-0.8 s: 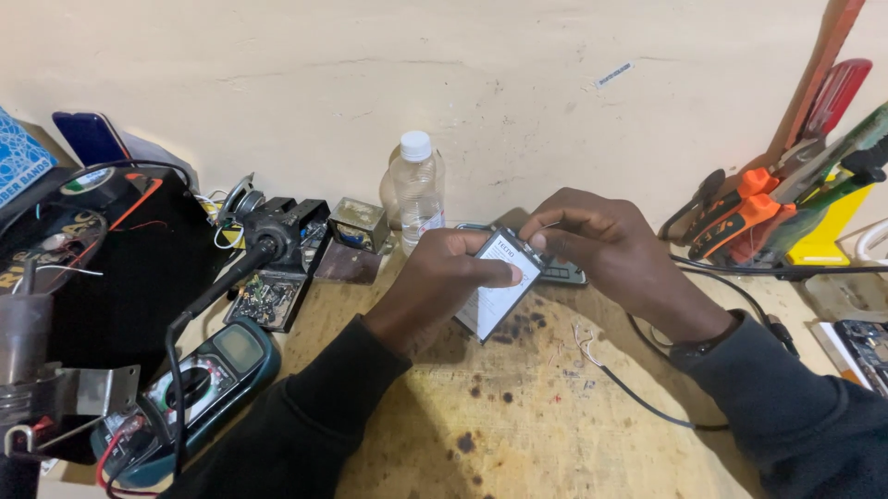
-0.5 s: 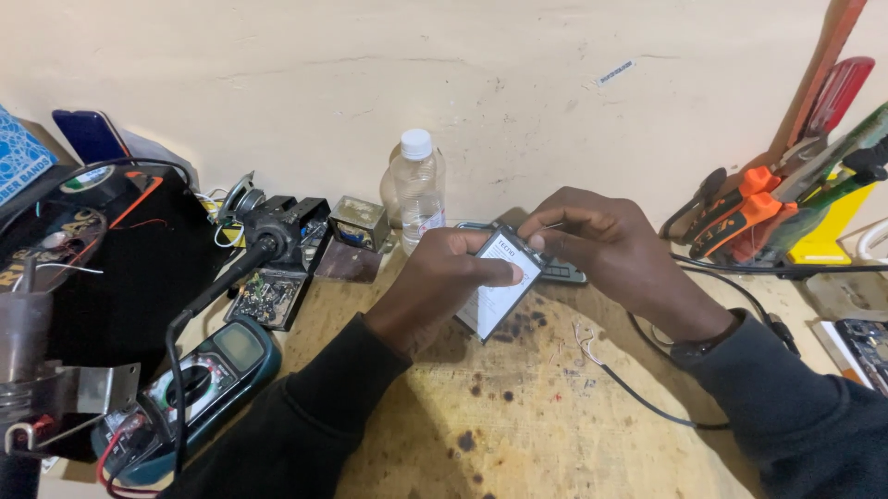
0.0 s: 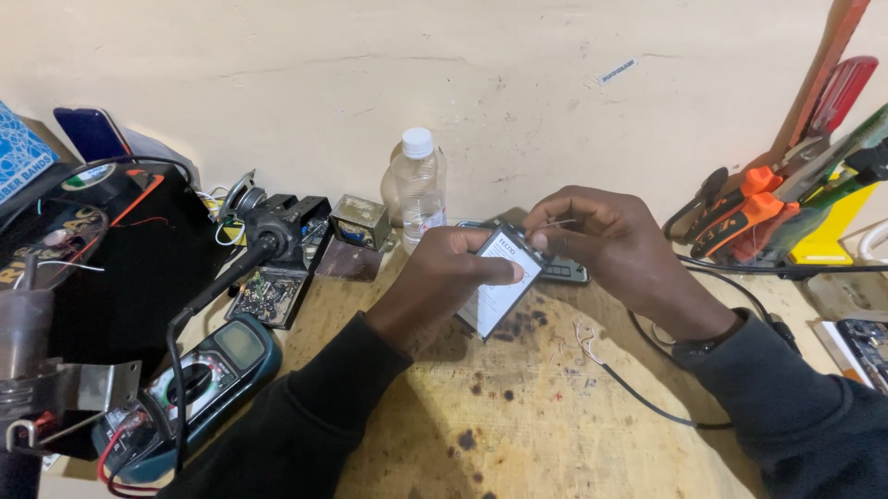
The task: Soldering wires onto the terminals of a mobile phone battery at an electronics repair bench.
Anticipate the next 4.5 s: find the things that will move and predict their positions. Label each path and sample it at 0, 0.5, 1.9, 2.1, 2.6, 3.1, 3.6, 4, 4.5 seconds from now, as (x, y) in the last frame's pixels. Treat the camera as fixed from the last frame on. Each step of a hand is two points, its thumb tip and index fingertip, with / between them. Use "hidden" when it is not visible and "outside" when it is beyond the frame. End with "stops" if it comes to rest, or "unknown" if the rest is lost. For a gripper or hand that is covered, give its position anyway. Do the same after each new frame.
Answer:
phone battery with white label: (498, 281) (498, 281) (491, 258) (488, 262) stops
metal tweezers: hidden hidden (735, 334) (731, 335) (610, 191) (583, 208) (561, 229) (560, 248) (560, 250)
left hand: (519, 269)/(523, 269) (516, 269)/(520, 270) (512, 238)/(519, 249) (508, 242)/(522, 244) (506, 242)/(519, 247) (507, 243)/(526, 245) (500, 238)/(518, 245) (503, 241)/(522, 252) (507, 247)/(522, 261)
right hand: (530, 243)/(518, 228) (532, 236)/(521, 230) (660, 294)/(692, 313) (661, 296)/(689, 297) (598, 180)/(599, 213) (577, 214)/(551, 204) (586, 263)/(549, 224) (587, 269)/(550, 238) (590, 265)/(548, 241)

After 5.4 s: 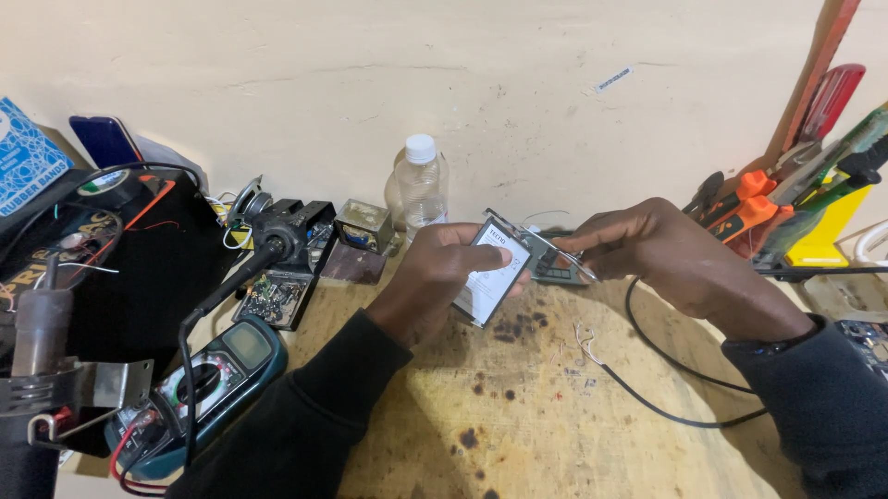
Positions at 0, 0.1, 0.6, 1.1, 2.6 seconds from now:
phone battery with white label: (491, 270) (492, 271) (491, 269) (490, 268) (507, 322)
left hand: (510, 253)/(525, 269) (510, 254)/(527, 266) (509, 252)/(526, 265) (509, 250)/(525, 266) (512, 306)/(513, 295)
right hand: (584, 272)/(547, 248) (586, 271)/(548, 248) (584, 269)/(547, 247) (591, 265)/(550, 245) (538, 287)/(517, 262)

